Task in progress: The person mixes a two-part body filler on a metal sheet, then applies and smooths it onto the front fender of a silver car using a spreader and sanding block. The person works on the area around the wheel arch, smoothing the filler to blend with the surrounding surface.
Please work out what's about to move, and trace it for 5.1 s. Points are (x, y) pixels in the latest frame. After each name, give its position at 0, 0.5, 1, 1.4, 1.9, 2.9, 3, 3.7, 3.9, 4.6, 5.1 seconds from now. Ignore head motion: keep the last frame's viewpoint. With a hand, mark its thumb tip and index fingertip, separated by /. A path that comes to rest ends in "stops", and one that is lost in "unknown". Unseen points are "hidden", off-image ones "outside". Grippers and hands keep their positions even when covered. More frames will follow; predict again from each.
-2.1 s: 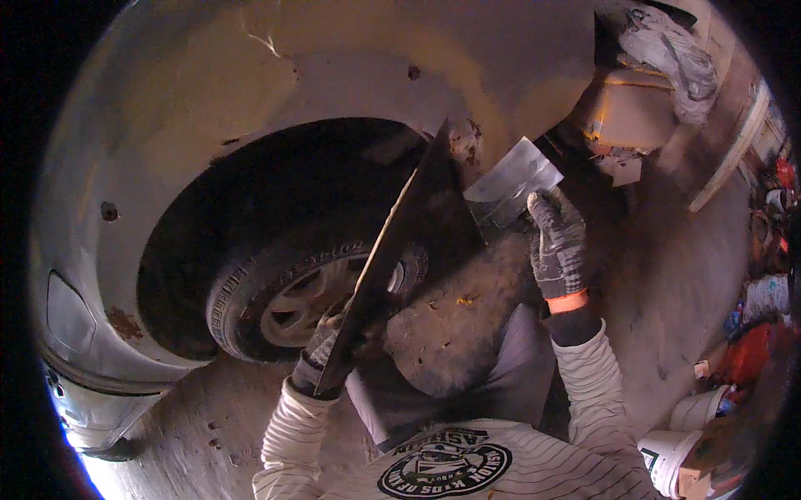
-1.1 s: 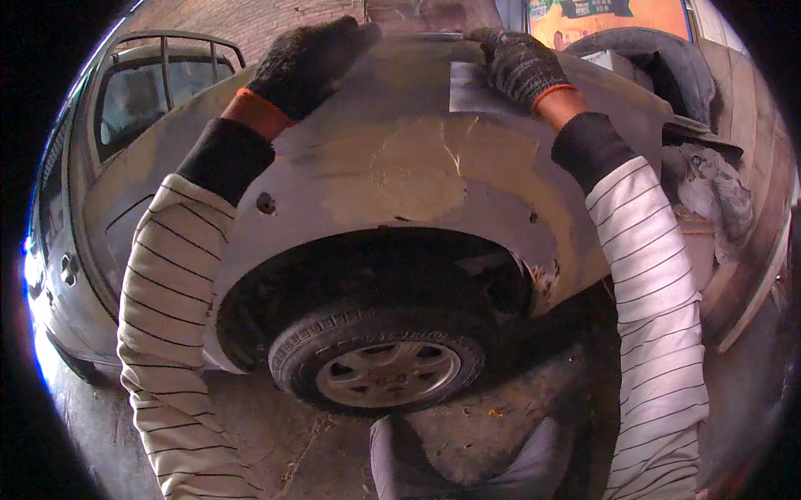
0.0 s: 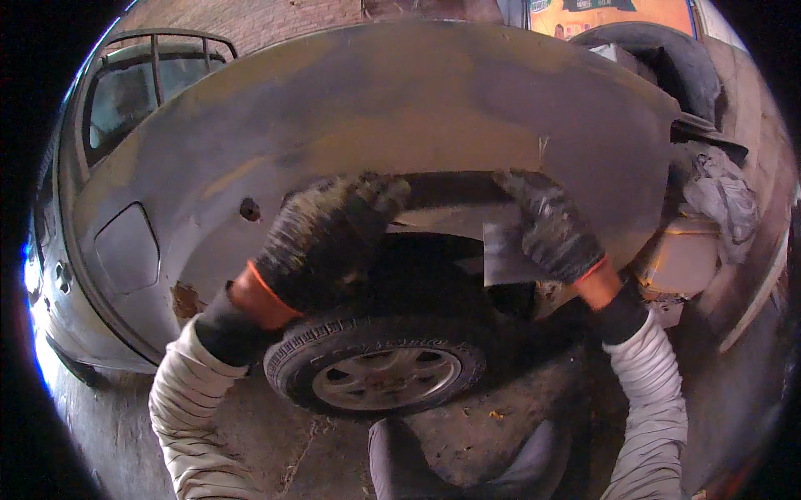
long dark metal sheet: (419, 190) (378, 70) (371, 77) (390, 173) (347, 60) (399, 68) (401, 33) (401, 148) (400, 180) (383, 50) (380, 52)
small metal filler spreaders: (513, 254) (468, 133) (463, 149) (480, 252) (442, 116) (488, 138) (488, 100) (482, 232) (479, 261) (467, 117) (476, 126)
left hand: (350, 224)/(400, 184) (289, 106)/(339, 68) (282, 121)/(331, 77) (332, 219)/(354, 169) (256, 118)/(296, 72) (318, 105)/(355, 69) (322, 79)/(356, 39) (320, 192)/(358, 150) (329, 224)/(362, 181) (298, 95)/(336, 56) (289, 94)/(334, 59)
right hand: (523, 209)/(499, 168) (486, 89)/(446, 56) (473, 91)/(445, 59) (495, 203)/(466, 155) (456, 67)/(409, 32) (505, 89)/(473, 55) (508, 66)/(477, 38) (502, 176)/(474, 132) (498, 221)/(478, 174) (488, 62)/(448, 32) (489, 71)/(444, 38)

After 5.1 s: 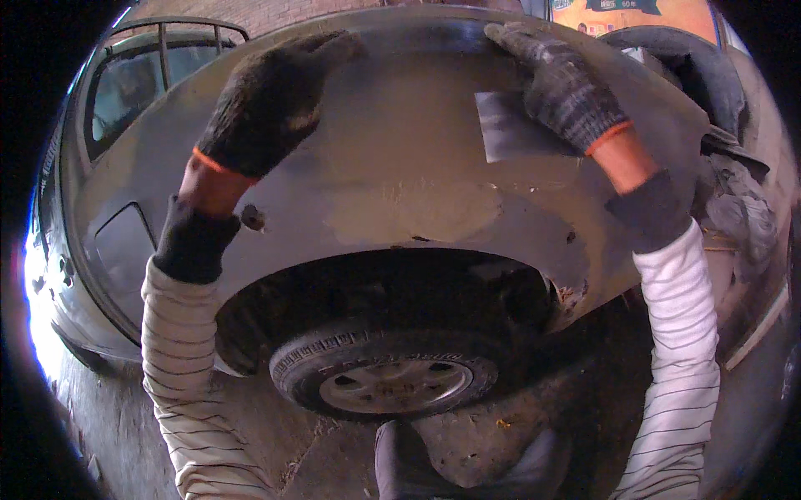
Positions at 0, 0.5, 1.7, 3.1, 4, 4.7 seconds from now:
long dark metal sheet: (407, 36) (402, 177) (401, 223) (405, 84) (404, 225) (406, 256)
small metal filler spreaders: (512, 126) (499, 271) (466, 291) (504, 176) (481, 302) (473, 324)
left hand: (300, 80)/(354, 42) (330, 230)/(360, 181) (350, 276)/(363, 232) (308, 126)/(369, 85) (342, 279)/(370, 232) (351, 294)/(379, 256)
right hand: (528, 66)/(480, 26) (528, 224)/(502, 166) (504, 262)/(481, 215) (531, 116)/(495, 71) (517, 265)/(495, 209) (493, 289)/(486, 244)

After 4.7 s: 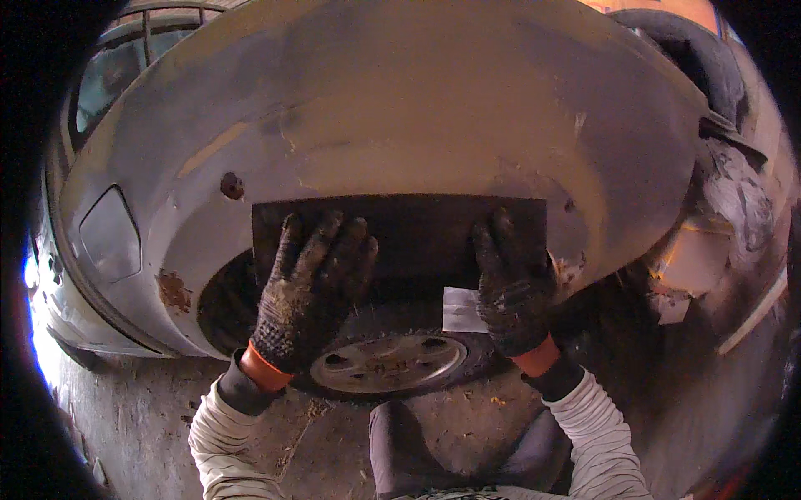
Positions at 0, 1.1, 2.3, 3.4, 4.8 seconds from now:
long dark metal sheet: (400, 240) (454, 391) (460, 390) (394, 361) (383, 357)
small metal filler spreaders: (472, 310) (635, 276) (299, 153) (603, 249) (546, 94)
left hand: (342, 284)/(371, 242) (406, 423)/(411, 421) (426, 430)/(428, 427) (390, 426)/(391, 409) (383, 406)/(390, 402)
right hand: (493, 272)/(486, 225) (648, 274)/(654, 258) (333, 182)/(312, 157) (605, 271)/(607, 239) (570, 115)/(554, 86)

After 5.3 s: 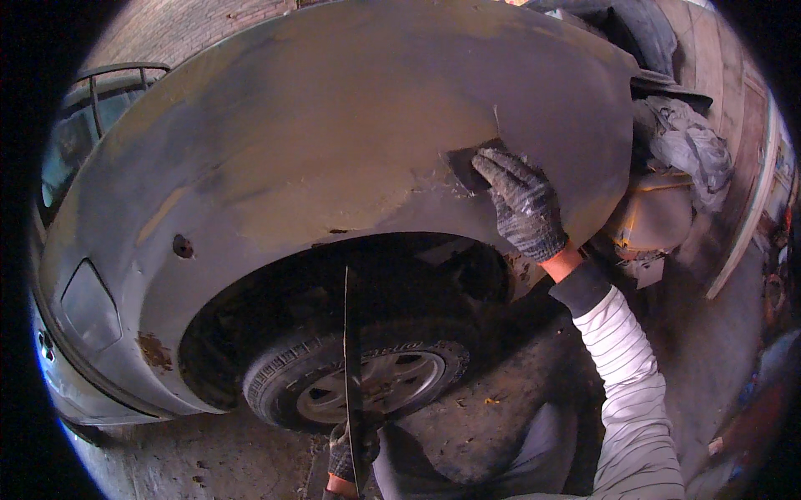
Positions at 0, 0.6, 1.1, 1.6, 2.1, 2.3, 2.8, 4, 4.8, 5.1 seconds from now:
long dark metal sheet: (352, 375) (429, 377) (378, 389) (378, 390) (414, 374) (423, 376) (397, 386) (372, 382) stops
small metal filler spreaders: (479, 167) (433, 348) (492, 247) (485, 135) (446, 291) (442, 347) (507, 108) (430, 4) (435, 147) (443, 181)
left hand: (374, 432)/(373, 418) (422, 439)/(423, 412) (394, 454)/(391, 436) (381, 451)/(385, 434) (410, 448)/(411, 430) (414, 439)/(420, 421) (403, 459)/(398, 435) (387, 454)/(384, 435) (371, 438)/(375, 426) (379, 447)/(378, 430)
right hand: (496, 188)/(478, 160) (454, 364)/(429, 349) (510, 272)/(499, 251) (496, 156)/(490, 134) (473, 315)/(455, 290) (461, 361)/(438, 344) (512, 122)/(511, 104) (434, 20)/outside (458, 175)/(435, 141) (466, 209)/(442, 175)

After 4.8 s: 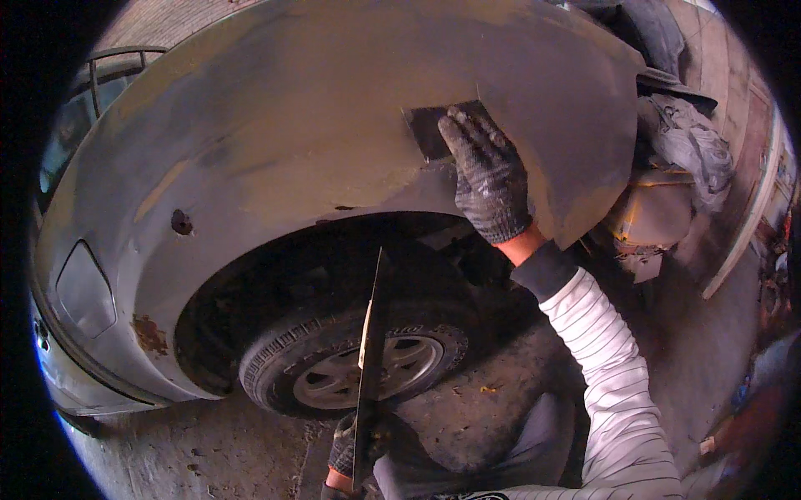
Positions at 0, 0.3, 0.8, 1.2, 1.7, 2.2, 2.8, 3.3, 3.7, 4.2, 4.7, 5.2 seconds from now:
long dark metal sheet: (370, 365) (370, 366) (410, 367) (362, 369) (376, 371) (396, 370) (372, 370) (379, 369) (382, 370) (370, 361) (364, 370) (366, 370)
small metal filler spreaders: (444, 129) (451, 163) (410, 314) (477, 235) (469, 137) (420, 331) (447, 10) (417, 107) (419, 186) (423, 329) (467, 68) (484, 194)
left hand: (369, 424)/(374, 412) (378, 434)/(377, 416) (398, 428)/(402, 400) (375, 434)/(377, 418) (383, 437)/(382, 419) (398, 439)/(393, 408) (386, 447)/(381, 427) (389, 443)/(382, 421) (394, 447)/(386, 426) (379, 432)/(385, 414) (357, 421)/(370, 417) (376, 438)/(371, 418)
right hand: (466, 158)/(445, 123) (472, 193)/(450, 157) (442, 330)/(418, 307) (501, 250)/(491, 218) (477, 168)/(473, 132) (449, 343)/(422, 321) (464, 25)/(453, 3) (437, 134)/(417, 97) (447, 216)/(420, 177) (454, 335)/(429, 310) (482, 89)/(469, 57) (498, 229)/(487, 205)

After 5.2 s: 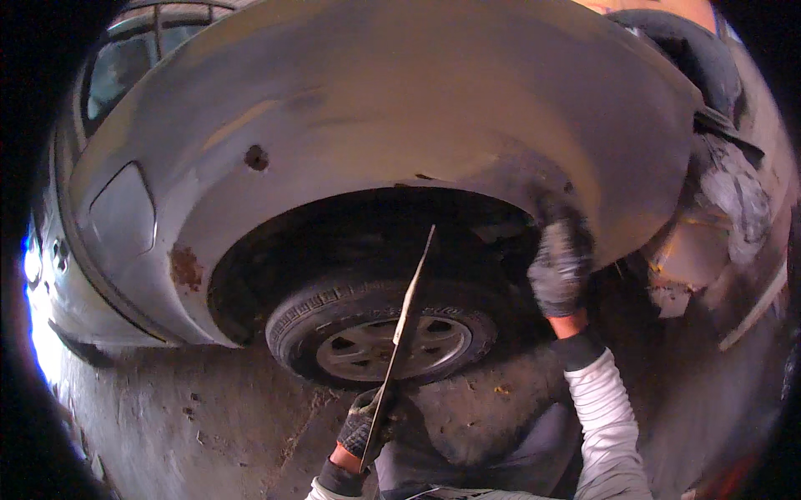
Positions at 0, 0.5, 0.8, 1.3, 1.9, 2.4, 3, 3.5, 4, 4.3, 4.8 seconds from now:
long dark metal sheet: (398, 344) (403, 347) (398, 349) (397, 338) (459, 357) (499, 373) (438, 296) (428, 295) (397, 290) (448, 291) (473, 312)
small metal filler spreaders: (548, 194) (521, 165) (395, 209) (553, 208) (591, 217) (635, 355) (625, 295) (583, 275) (595, 284) (597, 311) (559, 325)
left hand: (392, 412)/(391, 393) (400, 414)/(398, 396) (395, 410)/(396, 396) (388, 411)/(394, 395) (431, 416)/(443, 401) (452, 408)/(469, 398) (481, 340)/(465, 313) (478, 330)/(453, 312) (471, 363)/(449, 334) (511, 366)/(493, 337) (531, 395)/(529, 376)
right hand: (555, 229)/(549, 205) (496, 186)/(507, 174) (406, 247)/(398, 209) (557, 238)/(555, 225) (600, 247)/(603, 230) (643, 352)/(641, 352) (637, 303)/(633, 296) (597, 279)/(589, 270) (610, 286)/(603, 275) (607, 318)/(604, 307) (570, 332)/(567, 318)

